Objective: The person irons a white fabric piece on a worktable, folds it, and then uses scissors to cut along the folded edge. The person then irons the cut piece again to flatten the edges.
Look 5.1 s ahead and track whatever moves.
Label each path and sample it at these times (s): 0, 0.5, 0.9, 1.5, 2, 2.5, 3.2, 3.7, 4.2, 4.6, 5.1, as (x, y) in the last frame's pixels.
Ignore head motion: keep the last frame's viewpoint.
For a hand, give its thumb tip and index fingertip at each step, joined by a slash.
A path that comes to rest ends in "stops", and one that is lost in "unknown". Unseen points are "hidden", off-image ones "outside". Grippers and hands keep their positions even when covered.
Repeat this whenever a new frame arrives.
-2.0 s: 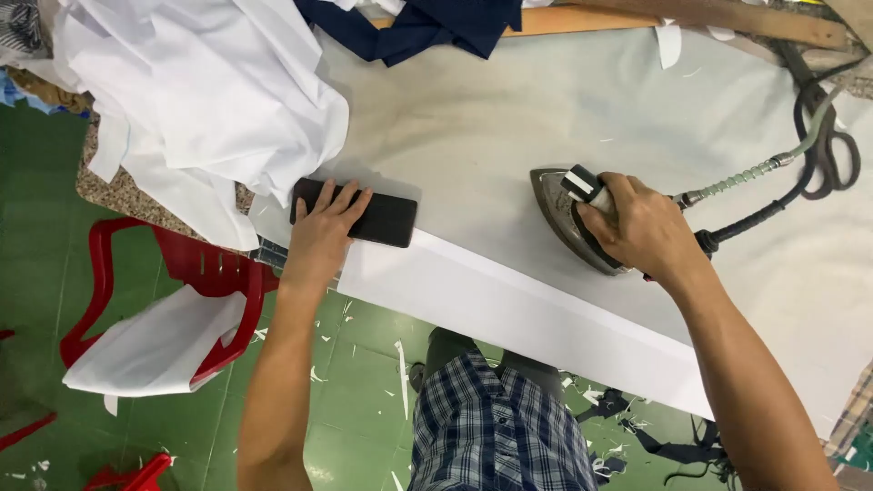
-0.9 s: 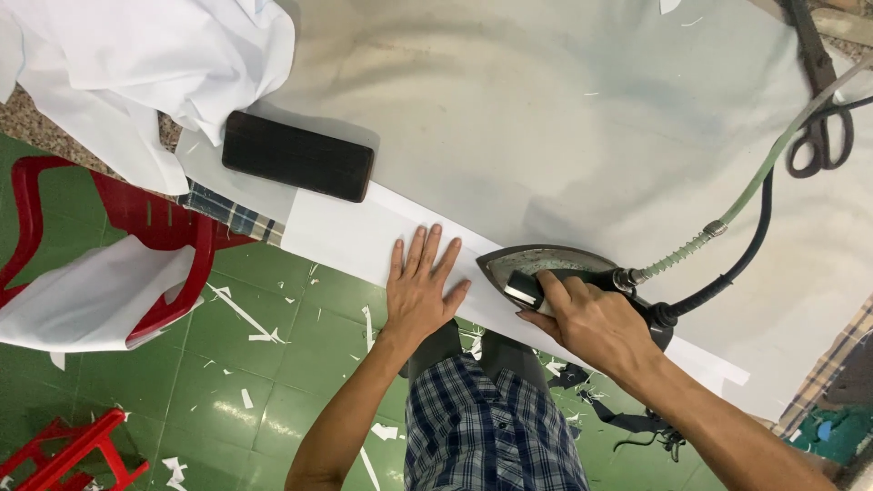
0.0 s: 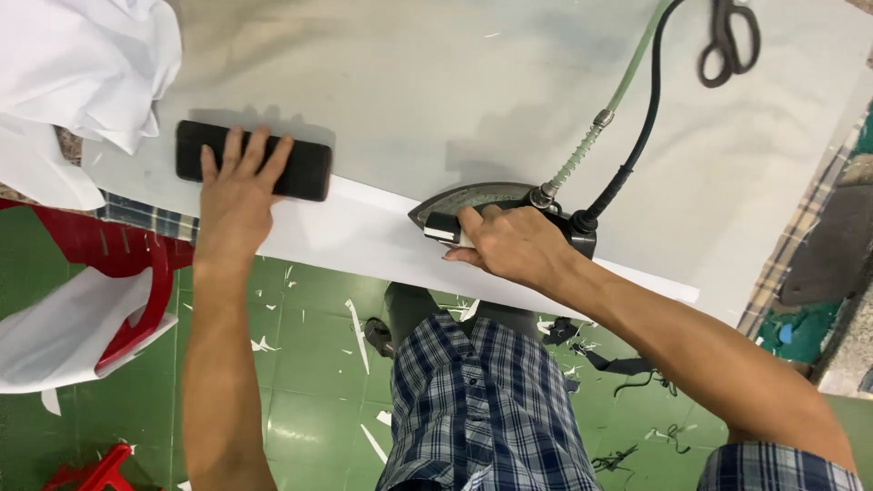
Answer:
steam iron: (502, 226) (699, 275) (772, 225) (794, 224) (782, 217) (783, 220) (769, 223) (672, 259) (512, 234) (441, 207) (388, 186)
black rectangular block: (254, 161) (521, 238) (687, 296) (508, 209) (446, 116) stops
left hand: (275, 195)/(289, 139) (516, 268)/(553, 229) (673, 320)/(719, 285) (503, 234)/(545, 192) (559, 291)/(540, 254) (855, 445)/outside (656, 359)/(642, 316) (449, 253)/(418, 223) (434, 243)/(408, 206) (356, 220)/(323, 182) (304, 202)/(263, 165)
right hand: (452, 254)/(471, 218) (661, 297)/(676, 264) (766, 198)/(801, 186) (816, 268)/(836, 235) (773, 199)/(803, 174) (774, 198)/(801, 184) (771, 199)/(793, 173) (657, 255)/(654, 210) (492, 267)/(491, 220) (419, 236)/(427, 193) (371, 214)/(378, 171)

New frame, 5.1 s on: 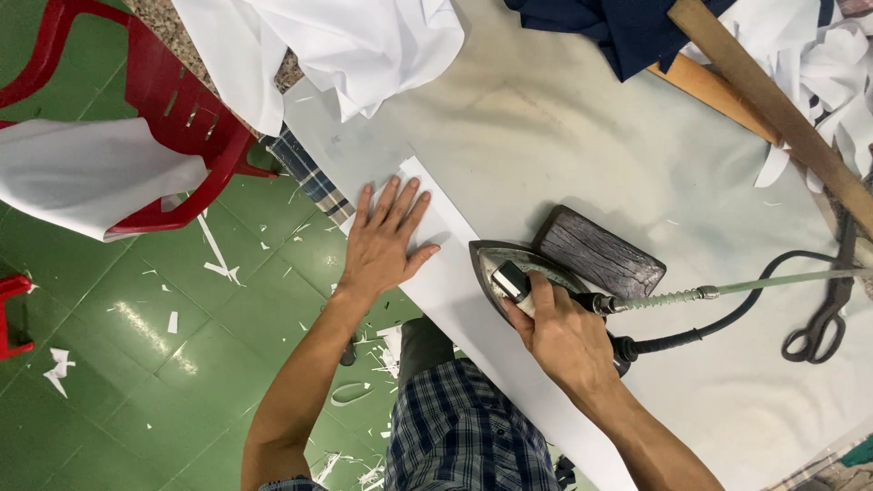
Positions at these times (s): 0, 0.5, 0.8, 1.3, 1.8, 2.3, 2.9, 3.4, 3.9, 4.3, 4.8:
steam iron: (543, 297) (649, 401) outside outside outside stops
black rectangular block: (600, 255) (600, 255) (600, 255) (647, 336) (625, 259) (486, 65) (470, 53) stops
white shirt panel fabric: (498, 334) (498, 334) (498, 334) (498, 334) (498, 334) (510, 351) (497, 336) (668, 406) (814, 388) (641, 338) (630, 349)
left hand: (443, 244)/(432, 194) (431, 237)/(426, 189) (536, 279)/(544, 224) (629, 358)/(668, 332) (606, 285)/(645, 255) (478, 145)/(495, 122) (416, 213)/(404, 200) (629, 101)/(662, 120) (551, 224)/(582, 197) (443, 264)/(455, 234) (426, 258)/(427, 220)
right hand: (506, 304)/(535, 273) (620, 396)/(644, 374) outside outside (682, 490)/(699, 490) (640, 471)/(651, 469) (619, 467)/(627, 468) outside outside outside/(677, 490) outside

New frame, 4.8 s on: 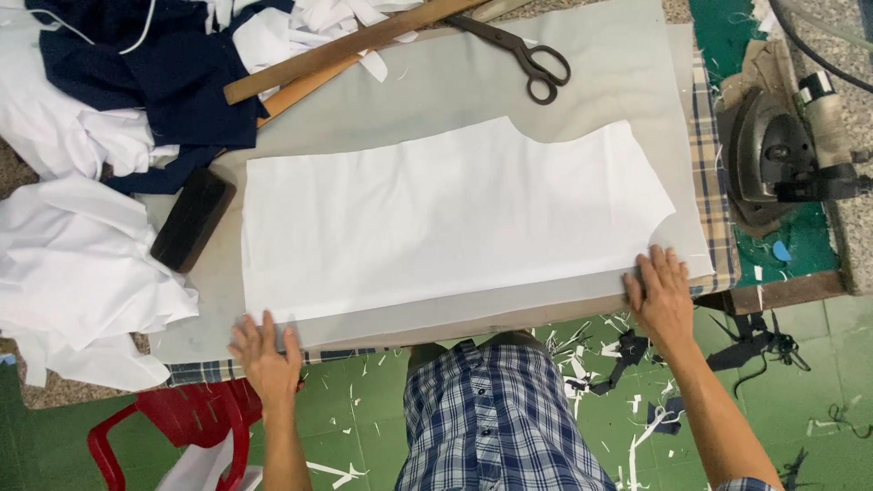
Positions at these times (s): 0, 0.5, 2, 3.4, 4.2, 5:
steam iron: (784, 150) (784, 150) (667, 209) (654, 159) (631, 184) (319, 296)
left hand: (288, 328)/(265, 311) (464, 312)/(451, 277) (527, 187)/(509, 151) (528, 184)/(519, 141) (514, 295)/(477, 272) (247, 323)/(219, 312)
right hand: (626, 274)/(639, 255) (515, 312)/(511, 280) (640, 195)/(659, 199) (624, 124)/(646, 129) (617, 184)/(615, 146) (300, 319)/(303, 286)

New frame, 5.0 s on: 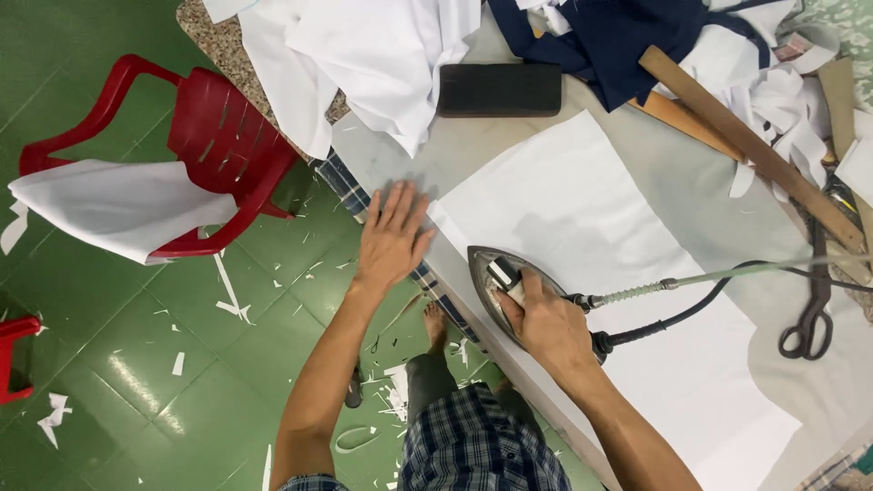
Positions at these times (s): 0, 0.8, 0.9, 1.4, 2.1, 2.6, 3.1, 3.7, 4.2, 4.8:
steam iron: (529, 300) (496, 258) (486, 249) (488, 241) (476, 250) (477, 247) (447, 218) (523, 178) (567, 255) (578, 152)
black rectangular block: (499, 90) (499, 90) (499, 90) (502, 89) (356, 257) (549, 355) (528, 325) (490, 260) (450, 196) (472, 187)
left hand: (436, 229)/(428, 195) (440, 232)/(437, 196) (428, 224)/(428, 194) (498, 121)/(526, 82) (365, 288)/(364, 252) (587, 373)/(591, 337) (543, 337)/(559, 316) (501, 286)/(531, 263) (464, 213)/(467, 179) (485, 210)/(502, 181)
right hand: (499, 298)/(524, 274) (468, 249)/(500, 243) (460, 241)/(490, 231) (445, 230)/(479, 227) (450, 235)/(463, 215) (434, 230)/(464, 222) (400, 215)/(429, 199) (469, 200)/(496, 167) (530, 251)/(557, 235) (534, 136)/(563, 135)

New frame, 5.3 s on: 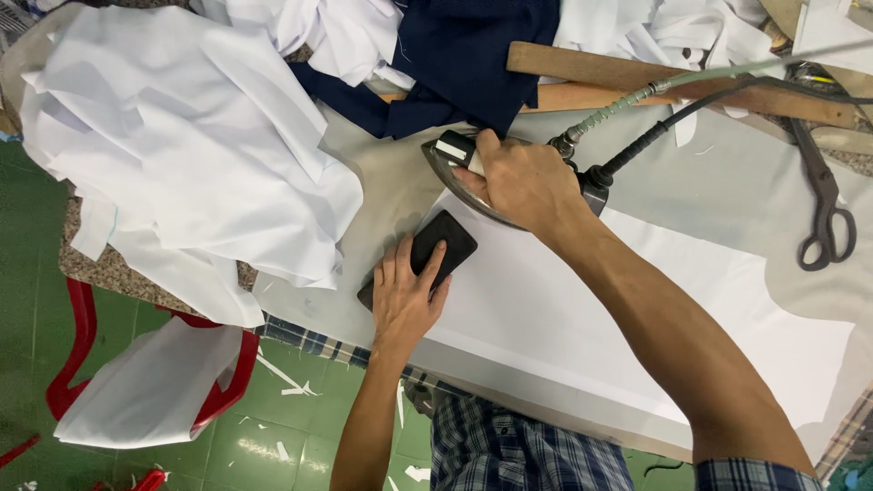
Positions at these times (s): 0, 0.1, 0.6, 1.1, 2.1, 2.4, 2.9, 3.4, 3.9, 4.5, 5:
steam iron: (509, 180) (508, 182) (590, 245) (766, 322) (666, 273) (556, 208) (600, 228) (796, 372) outside outside (610, 354)
black rectangular block: (417, 262) (418, 262) (428, 269) (561, 264) (447, 262) (444, 259) (454, 263) (614, 272) (674, 310) (552, 293) (417, 287)
left hand: (446, 272)/(445, 240) (447, 273)/(445, 241) (455, 277)/(452, 246) (570, 286)/(593, 256) (469, 255)/(449, 235) (468, 255)/(444, 232) (475, 264)/(465, 236) (615, 297)/(638, 266) (669, 336)/(702, 312) (565, 315)/(565, 271) (423, 311)/(434, 266)
right hand: (462, 175)/(493, 155) (461, 175)/(492, 156) (568, 204)/(594, 216) (770, 285)/(777, 302) (629, 285)/(631, 252) (510, 208)/(521, 186) (560, 206)/(585, 202) (809, 336)/(808, 349) outside outside (561, 363)/(579, 342)

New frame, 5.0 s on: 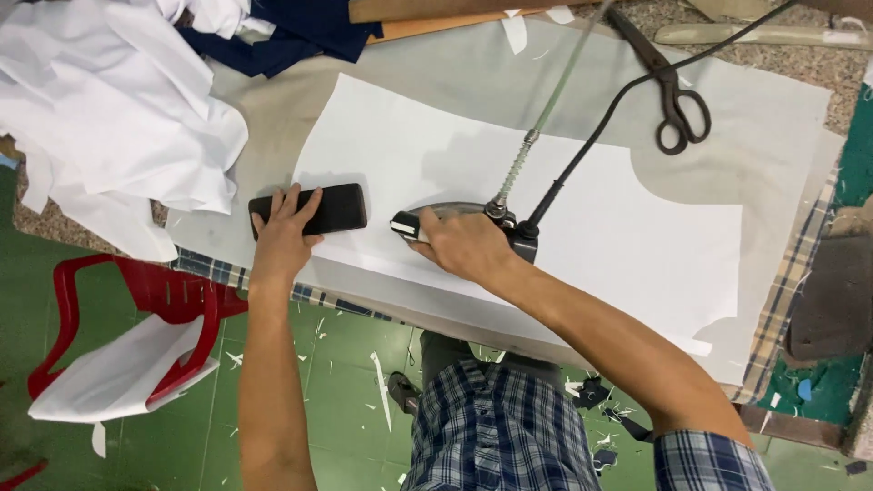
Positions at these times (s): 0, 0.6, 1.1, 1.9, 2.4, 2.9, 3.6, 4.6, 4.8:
steam iron: (464, 235) (608, 282) (732, 315) (694, 350) (766, 374) (832, 356) (392, 186) (611, 215) (682, 257)
black rectangular block: (308, 211) (446, 247) (550, 279) (493, 293) (605, 319) (641, 310) (284, 171) (335, 167) (414, 167)
left hand: (319, 236)/(321, 191) (445, 274)/(467, 227) (543, 308)/(571, 264) (492, 320)/(509, 274) (601, 343)/(625, 303) (622, 327)/(668, 307) (300, 174)/(276, 160) (354, 185)/(329, 153) (424, 189)/(416, 151)
right hand: (417, 245)/(435, 227) (566, 295)/(585, 278) (694, 322)/(711, 307) (656, 372)/(668, 354) (734, 391)/(745, 369) (818, 353)/(829, 325) (344, 192)/(368, 182) (611, 168)/(628, 196) (687, 219)/(702, 241)

